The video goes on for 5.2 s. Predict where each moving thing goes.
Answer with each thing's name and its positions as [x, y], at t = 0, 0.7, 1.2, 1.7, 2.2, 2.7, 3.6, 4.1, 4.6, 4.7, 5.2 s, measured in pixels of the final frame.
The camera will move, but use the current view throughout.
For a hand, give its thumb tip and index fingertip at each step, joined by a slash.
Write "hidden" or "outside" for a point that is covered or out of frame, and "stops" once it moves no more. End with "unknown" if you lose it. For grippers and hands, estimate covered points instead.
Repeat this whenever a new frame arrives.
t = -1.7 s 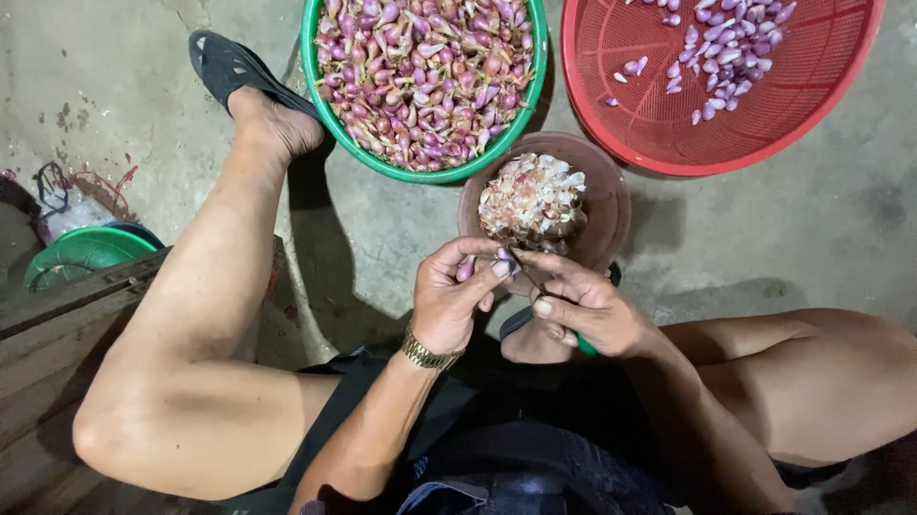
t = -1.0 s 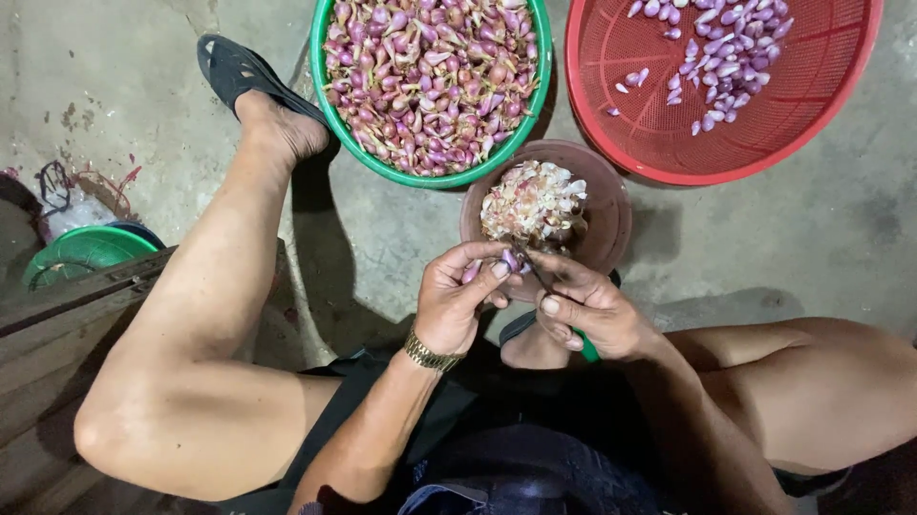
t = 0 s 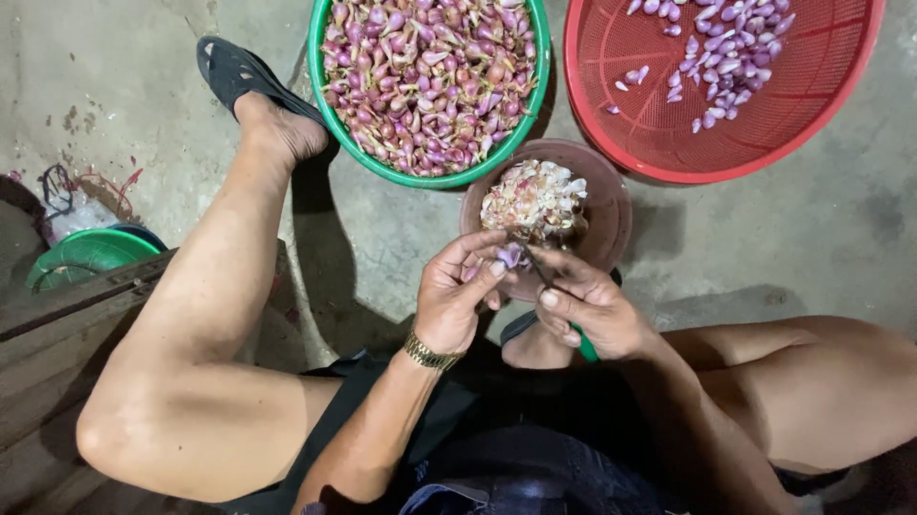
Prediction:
green-handled knife: [556, 300] [551, 307] [559, 294] [563, 281] [552, 305] [546, 299] [553, 293] [547, 301] [557, 295] [559, 287] [552, 299]
small purple shallot: [510, 256] [505, 261] [505, 254] [630, 136] hidden hidden hidden hidden hidden hidden hidden
small purple shallot: [470, 270] [470, 266] [478, 263] [486, 259] [494, 256] [503, 265] [507, 258] [507, 271] [516, 272] [507, 259] [508, 262]
left hand: [500, 264]/[498, 233] [501, 269]/[493, 251] [500, 259]/[500, 237] [597, 164]/[589, 161] [495, 267]/[486, 243] [499, 273]/[493, 251] [497, 263]/[504, 237] [510, 272]/[495, 258] [512, 276]/[512, 258] [501, 266]/[503, 241] [500, 272]/[497, 252]
right hand: [547, 295]/[533, 247] [539, 309]/[519, 247] [548, 283]/[538, 233] [555, 251]/[549, 224] [545, 288]/[522, 243] [537, 306]/[518, 248] [546, 289]/[538, 240] [541, 313]/[524, 259] [546, 289]/[535, 243] [551, 288]/[541, 243] [543, 307]/[523, 257]

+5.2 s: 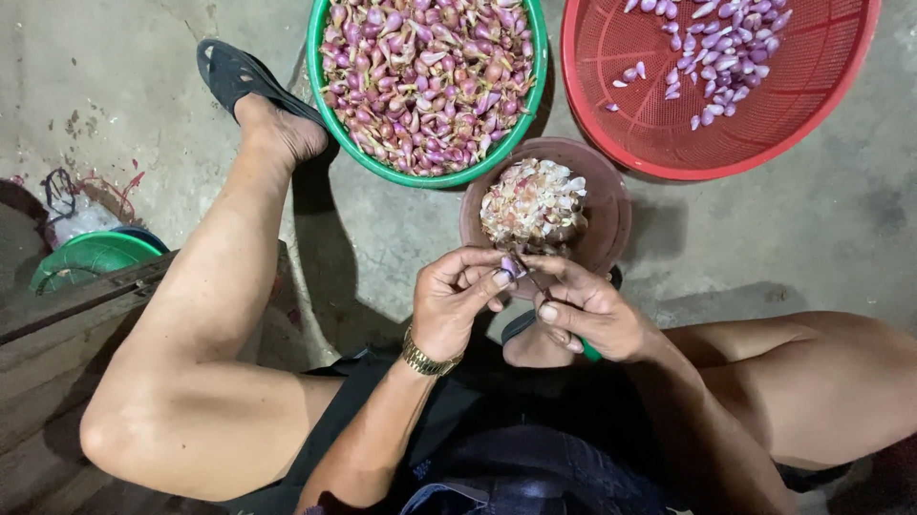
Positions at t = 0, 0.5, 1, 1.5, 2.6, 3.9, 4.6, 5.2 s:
green-handled knife: [555, 303] [556, 304] [554, 297] [553, 291] [561, 268] [545, 277] [544, 299] [545, 299]
small purple shallot: [510, 266] [513, 264] [508, 257] [513, 253] [521, 222] hidden hidden hidden
small purple shallot: hidden hidden hidden hidden hidden [438, 162] [501, 254] [497, 257]
left hand: [502, 276]/[499, 256] [503, 272]/[501, 251] [499, 270]/[497, 244] [502, 266]/[496, 255] [520, 217]/[517, 210] [431, 138]/[423, 118] [497, 264]/[494, 242] [499, 269]/[490, 248]
right hand: [545, 312]/[526, 261] [547, 305]/[527, 255] [545, 293]/[534, 246] [544, 277]/[539, 235] [558, 247]/[553, 210] [531, 262]/[532, 223] [540, 295]/[518, 245] [541, 309]/[519, 247]

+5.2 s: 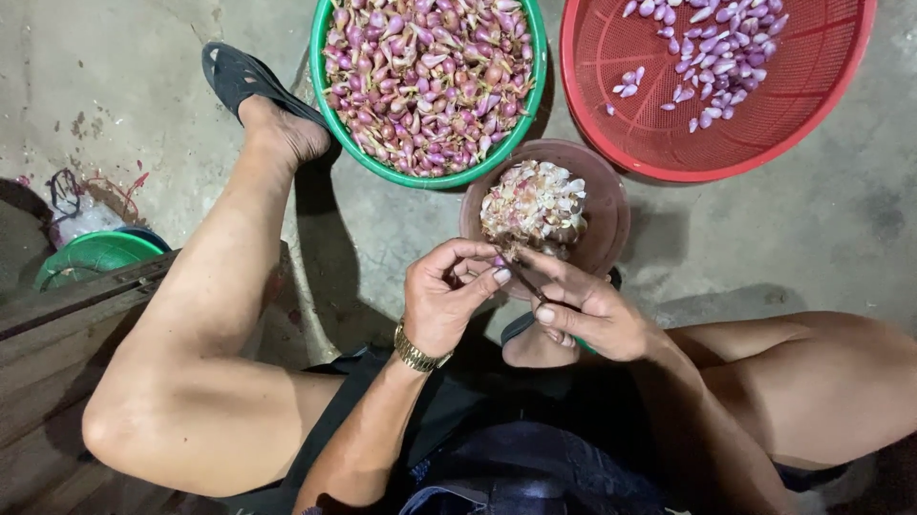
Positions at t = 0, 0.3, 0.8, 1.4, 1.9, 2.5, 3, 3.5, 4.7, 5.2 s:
small purple shallot: [500, 262] [498, 268] [516, 270] [506, 268] [507, 269] [507, 270] [509, 267] [511, 261] stops
left hand: [501, 274]/[493, 253] [504, 280]/[493, 260] [513, 284]/[510, 261] [511, 279]/[498, 260] [527, 289]/[524, 280] [504, 278]/[498, 255] [507, 279]/[499, 258] [509, 274]/[505, 245] [506, 271]/[499, 252] [510, 277]/[499, 263]

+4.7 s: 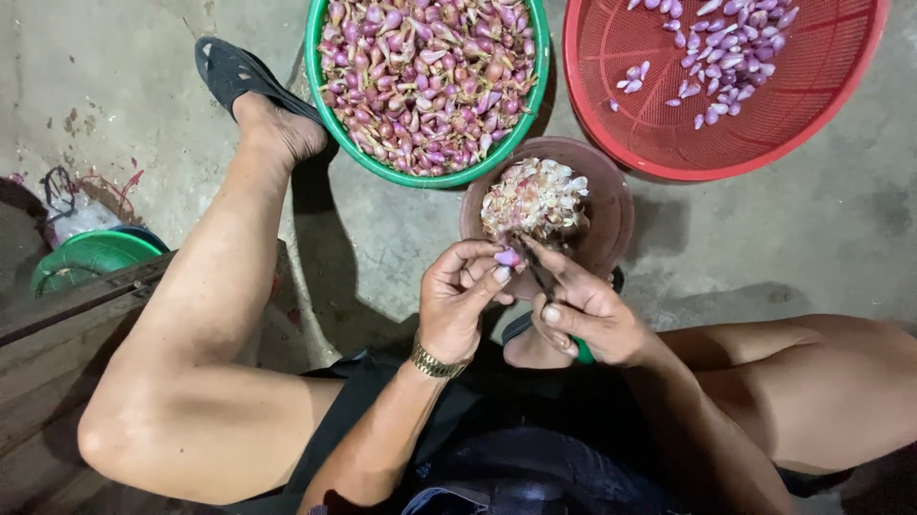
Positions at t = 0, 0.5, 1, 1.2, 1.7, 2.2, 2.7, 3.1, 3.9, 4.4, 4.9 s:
small purple shallot: [507, 257] [510, 256] [510, 262] [505, 258] [512, 237] [490, 249] [507, 259] [510, 259] [501, 256] stops
left hand: [506, 268]/[498, 249] [509, 274]/[498, 260] [512, 275]/[501, 252] [508, 269]/[501, 246] [488, 261]/[494, 247] [492, 261]/[486, 227] [505, 272]/[496, 252] [510, 273]/[497, 256] [503, 270]/[488, 254] [506, 264]/[492, 244] [503, 266]/[487, 252]
right hand: [545, 312]/[529, 241] [544, 302]/[528, 251] [546, 302]/[533, 250] [548, 296]/[539, 245] [544, 286]/[536, 233] [547, 299]/[534, 248] [541, 308]/[525, 243] [542, 289]/[530, 242] [541, 293]/[526, 247] [540, 303]/[527, 239] [535, 308]/[521, 254]

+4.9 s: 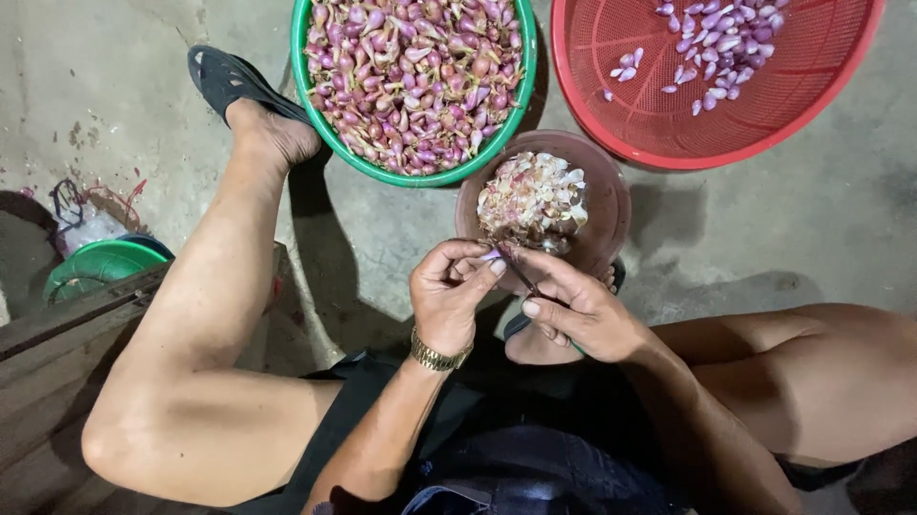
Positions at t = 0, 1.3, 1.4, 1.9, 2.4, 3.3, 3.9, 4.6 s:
green-handled knife: [540, 298] [556, 258] [557, 269] [560, 265] [542, 267] [542, 269] [568, 248] [553, 286]
small purple shallot: [493, 255] [515, 206] [564, 169] hidden hidden hidden hidden hidden
left hand: [497, 266]/[480, 252] [517, 208]/[510, 196] [550, 181]/[537, 153] [408, 126]/[407, 115] [408, 130]/[406, 116] [457, 135]/[449, 112] [510, 274]/[517, 266] [510, 276]/[506, 251]
right hand: [530, 307]/[514, 253] [552, 241]/[543, 201] [553, 236]/[541, 227] [524, 272]/[541, 231] [531, 259]/[525, 219] [526, 266]/[522, 219] [526, 259]/[542, 213] [546, 274]/[531, 224]

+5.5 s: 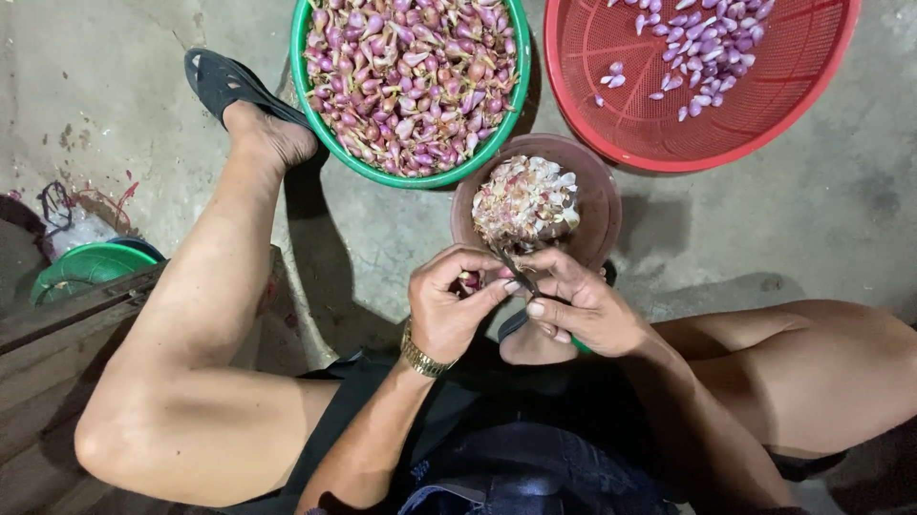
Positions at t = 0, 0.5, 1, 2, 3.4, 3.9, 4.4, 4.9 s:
green-handled knife: [539, 296] [543, 302] [544, 296] [545, 297] [548, 301] [553, 296] [553, 287] [564, 266]
small purple shallot: [510, 278] [507, 262] [501, 255] [508, 272] [503, 260] [498, 251] stops
unpeeled pink shallot: [468, 282] [468, 267] [463, 268] [467, 283] [466, 271] [464, 264] stops
left hand: [518, 288]/[502, 272] [503, 265]/[498, 251] [493, 264]/[489, 246] [515, 279]/[502, 271] [501, 271]/[491, 244] [487, 266]/[484, 244] [485, 261]/[480, 243] [488, 257]/[488, 234]
right hand: [534, 306]/[517, 260] [531, 293]/[523, 255] [536, 291]/[524, 245] [536, 301]/[521, 254] [538, 302]/[517, 251] [538, 289]/[526, 241] [539, 282]/[529, 236] [551, 247]/[549, 206]

